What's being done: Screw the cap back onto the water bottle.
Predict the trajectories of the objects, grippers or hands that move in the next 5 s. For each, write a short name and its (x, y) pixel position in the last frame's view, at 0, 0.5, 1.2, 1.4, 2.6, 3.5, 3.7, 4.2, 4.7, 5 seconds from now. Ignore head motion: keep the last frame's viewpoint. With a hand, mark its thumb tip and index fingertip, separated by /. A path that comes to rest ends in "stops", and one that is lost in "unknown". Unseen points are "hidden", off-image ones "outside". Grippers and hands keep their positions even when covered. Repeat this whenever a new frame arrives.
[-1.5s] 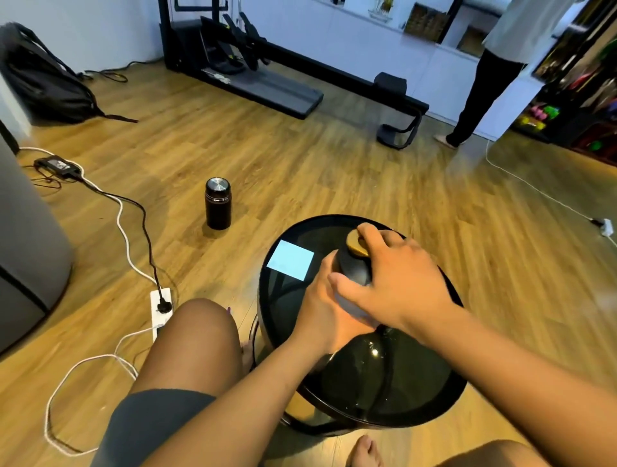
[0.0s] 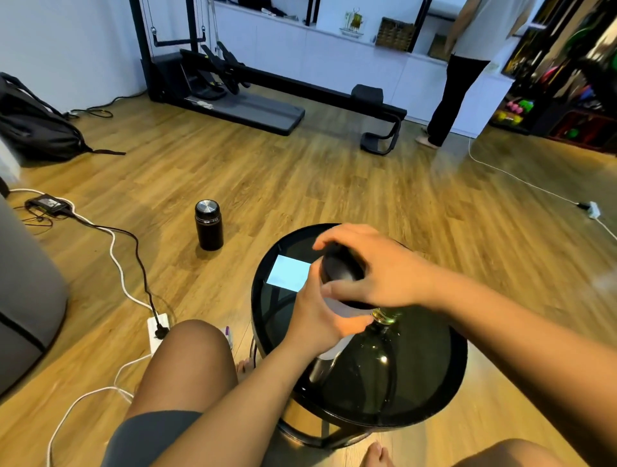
left hand: (368, 321)/(338, 262) (366, 320)/(341, 270) (372, 322)/(337, 263) (370, 320)/(338, 265) (372, 322)/(337, 263) (364, 322)/(344, 268) (370, 320)/(342, 268) (364, 321)/(349, 270) stops
right hand: (321, 293)/(312, 260) (308, 266)/(318, 245) (327, 218)/(373, 254) (316, 279)/(320, 248) (317, 263)/(324, 245) (318, 277)/(321, 248) (315, 254)/(340, 253) (318, 264)/(328, 253) (321, 247)/(342, 246) (321, 242)/(341, 238)

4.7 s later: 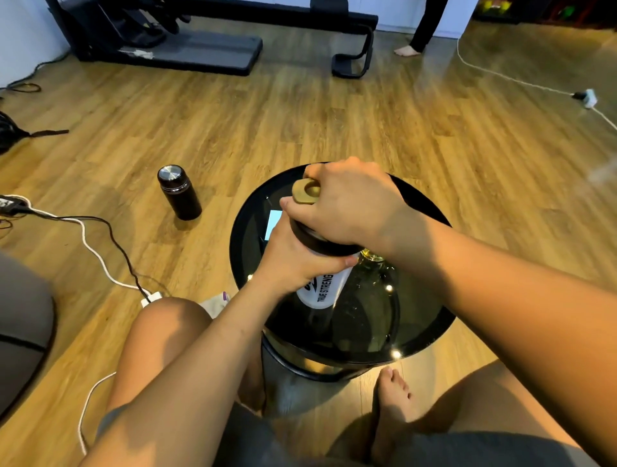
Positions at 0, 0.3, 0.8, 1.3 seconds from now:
left hand: (354, 255)/(329, 216) (354, 254)/(326, 213) (358, 252)/(323, 212) (352, 254)/(317, 205)
right hand: (279, 192)/(308, 186) (279, 186)/(306, 176) (282, 181)/(314, 182) (270, 198)/(302, 153)

